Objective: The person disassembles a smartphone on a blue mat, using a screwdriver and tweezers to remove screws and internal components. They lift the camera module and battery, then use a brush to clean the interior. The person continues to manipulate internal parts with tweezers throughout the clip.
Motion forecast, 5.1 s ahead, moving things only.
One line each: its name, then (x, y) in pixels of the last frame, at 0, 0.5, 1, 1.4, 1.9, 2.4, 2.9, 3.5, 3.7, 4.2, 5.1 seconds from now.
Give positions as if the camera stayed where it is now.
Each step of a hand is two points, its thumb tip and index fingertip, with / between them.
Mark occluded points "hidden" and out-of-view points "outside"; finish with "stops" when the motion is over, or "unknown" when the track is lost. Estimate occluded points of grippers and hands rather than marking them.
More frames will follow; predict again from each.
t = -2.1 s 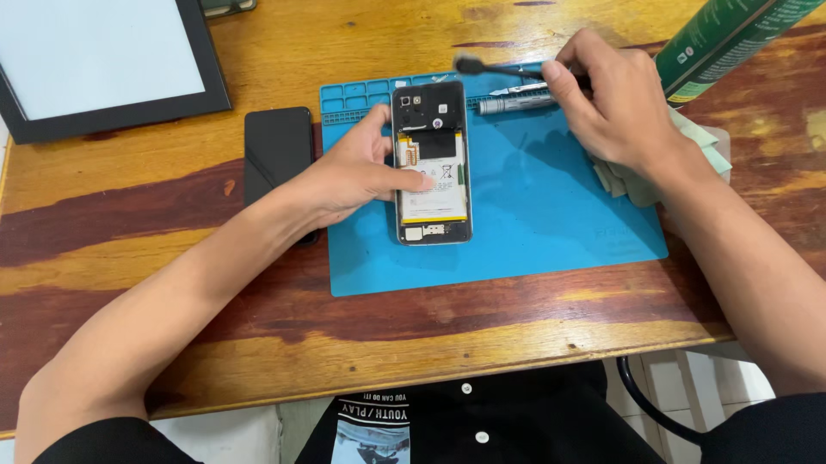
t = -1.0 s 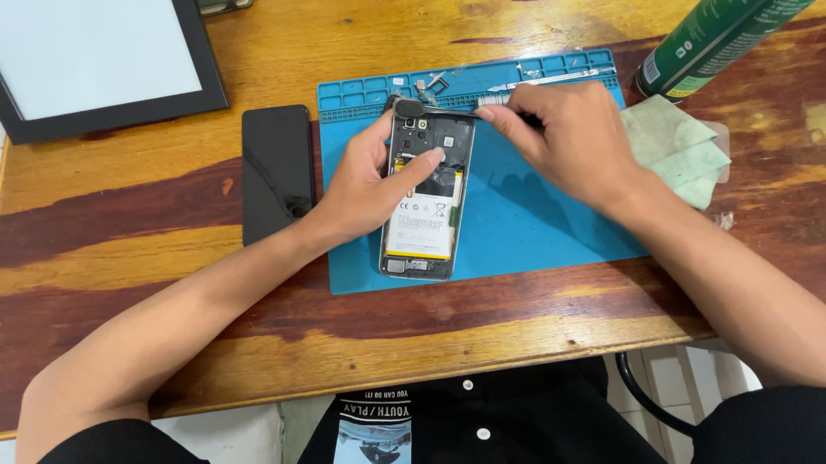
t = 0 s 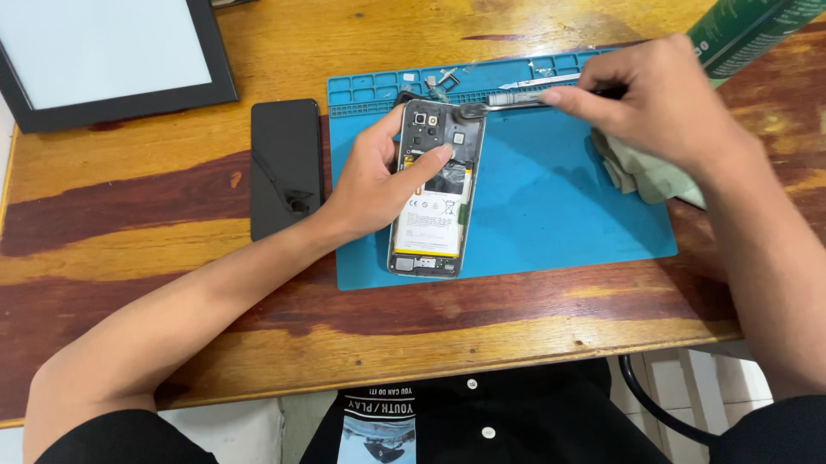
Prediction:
opened smartphone with exposed battery: (435, 189) (436, 188) (433, 190) (433, 192) (437, 193) (435, 192) (436, 190) (434, 190) (436, 189) (432, 161) (431, 140)
black cleaning brush: (542, 102) (520, 109) (473, 118) (516, 108) (546, 103) (533, 106) (536, 147) (547, 101) (540, 153) (543, 118) (559, 117)
left hand: (446, 157)/(450, 131) (445, 156)/(449, 129) (444, 152)/(447, 133) (445, 157)/(450, 127) (449, 161)/(453, 137) (446, 159)/(452, 134) (446, 159)/(450, 136) (445, 157)/(450, 137) (446, 156)/(450, 132) (427, 125)/(410, 120) (412, 109)/(425, 100)
right hand: (552, 98)/(579, 98) (531, 107)/(561, 111) (484, 123)/(516, 131) (521, 105)/(554, 111) (551, 98)/(582, 105) (541, 104)/(571, 107) (550, 145)/(583, 142) (558, 98)/(587, 105) (554, 155)/(586, 153) (549, 113)/(578, 113) (566, 113)/(603, 116)

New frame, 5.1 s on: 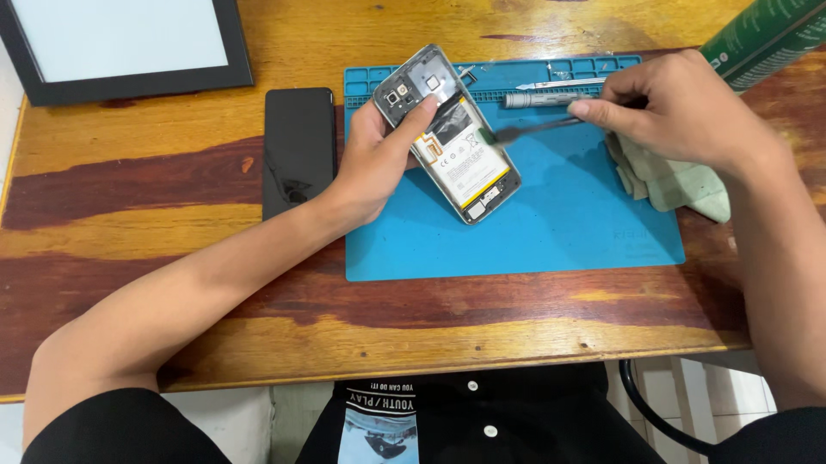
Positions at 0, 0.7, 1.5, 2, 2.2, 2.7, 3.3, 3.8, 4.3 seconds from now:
black cleaning brush: (572, 120) (588, 137) (565, 168) (576, 152) (514, 195) (520, 186) (584, 135) (561, 103) (549, 90)
right hand: (580, 115)/(615, 122) (600, 137)/(631, 124) (566, 170)/(597, 155) (580, 152)/(607, 136) (534, 195)/(565, 175) (537, 187)/(564, 168) (599, 134)/(629, 118) (574, 98)/(600, 95) (558, 82)/(588, 98)

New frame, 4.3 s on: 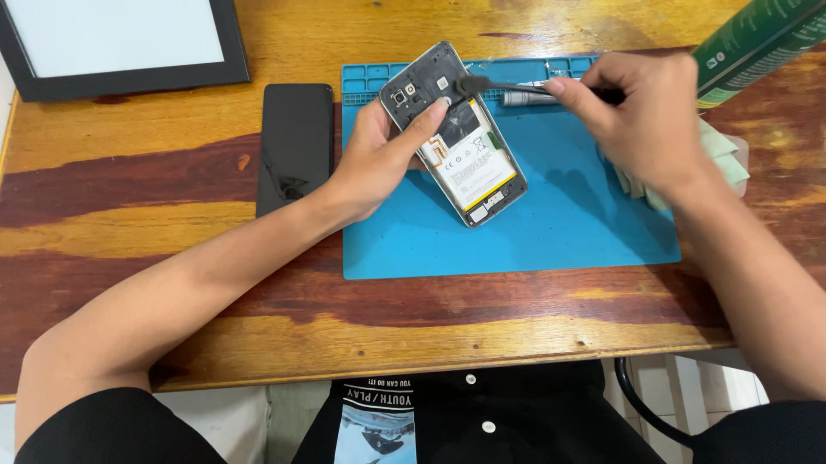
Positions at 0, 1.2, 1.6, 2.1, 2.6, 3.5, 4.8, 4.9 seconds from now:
black cleaning brush: (545, 90) (510, 122) (496, 148) (527, 178) (520, 178) (510, 190) (489, 175) (490, 172)
left hand: (439, 110)/(448, 107) (371, 75)/(451, 110) (375, 75)/(454, 111) (398, 78)/(457, 113) (431, 103)/(450, 113) (401, 78)/(445, 104) (379, 68)/(455, 101) (379, 69)/(453, 99)
right hand: (554, 82)/(583, 98) (516, 124)/(553, 118) (512, 149)/(544, 140) (533, 182)/(566, 159) (528, 185)/(571, 164) (520, 196)/(556, 179) (497, 175)/(532, 163) (499, 171)/(531, 160)

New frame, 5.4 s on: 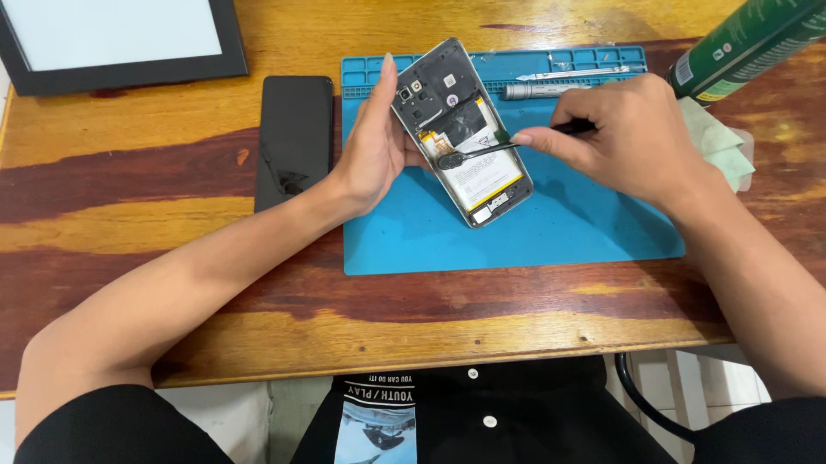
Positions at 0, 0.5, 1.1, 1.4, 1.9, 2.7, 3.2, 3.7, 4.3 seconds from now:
opened smartphone with exposed battery: (461, 133) (454, 102) (471, 119) (469, 128) (469, 128) (467, 125) (468, 124) (466, 130) (466, 134)
black cleaning brush: (516, 142) (547, 135) (569, 136) (547, 146) (546, 141) (525, 148) (610, 107) (584, 85) (546, 97)
left hand: (381, 64)/(458, 88) (363, 65)/(419, 54) (390, 68)/(428, 81) (400, 88)/(433, 84) (403, 85)/(436, 93) (400, 82)/(434, 90) (400, 78)/(435, 90) (397, 75)/(433, 92) (387, 66)/(431, 97)
right hand: (520, 141)/(559, 125) (559, 140)/(603, 113) (577, 142)/(628, 111) (559, 149)/(611, 127) (548, 144)/(594, 113) (530, 155)/(580, 125) (623, 105)/(680, 79) (592, 89)/(655, 77) (555, 105)/(606, 97)

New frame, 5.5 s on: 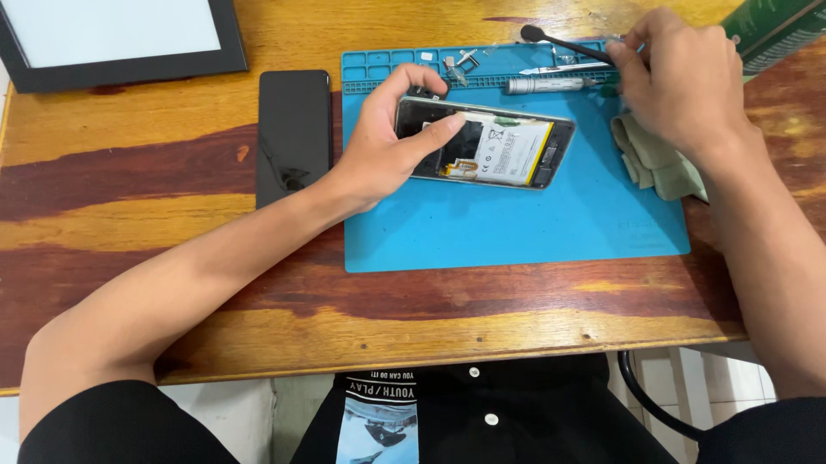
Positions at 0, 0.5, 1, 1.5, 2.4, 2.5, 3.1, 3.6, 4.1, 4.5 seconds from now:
black cleaning brush: (596, 54) (574, 74) (566, 80) (560, 74) stops
metal tweezers: (570, 67) (570, 67) (570, 67) (573, 72) (577, 72) (575, 73) (625, 17) (654, 38) (664, 42) (676, 39)
left hand: (457, 124)/(442, 100) (454, 125)/(456, 87) (453, 123)/(456, 84) (453, 126)/(457, 88) stops
right hand: (613, 48)/(636, 52) (615, 56)/(636, 48) (609, 78)/(621, 65) (606, 74)/(614, 54) (604, 75)/(606, 63) (612, 76)/(612, 67) (673, 23)/(674, 29) (578, 87)/(597, 98) (571, 88)/(579, 90) (577, 84)/(587, 85)

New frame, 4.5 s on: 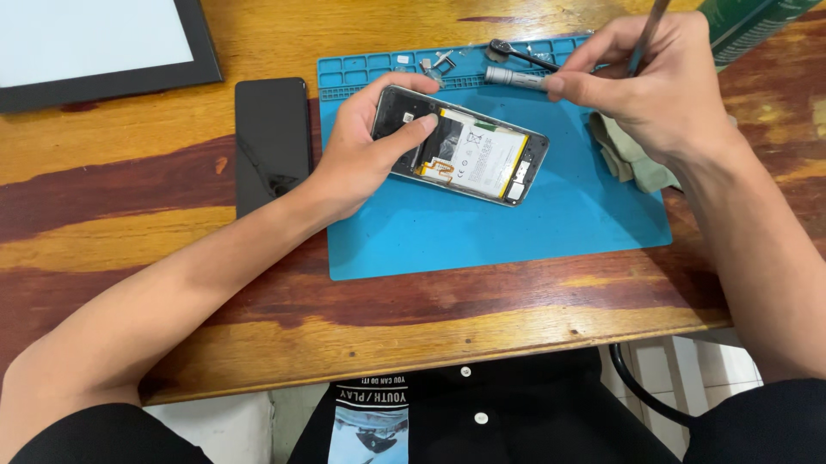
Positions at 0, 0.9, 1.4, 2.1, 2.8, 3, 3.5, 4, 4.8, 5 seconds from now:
metal tweezers: (648, 35) (620, 35) (617, 35) (569, 145) (684, 55) (688, 50) (675, 55) (679, 55) (654, 40) (615, 67)
right hand: (558, 80)/(568, 81) (556, 76)/(575, 78) (555, 83)/(573, 76) (541, 84)/(552, 89) (578, 76)/(576, 79) (586, 78)/(585, 76) (582, 85)/(582, 83) (575, 93)/(588, 97) (601, 65)/(615, 107) (628, 40)/(580, 95)

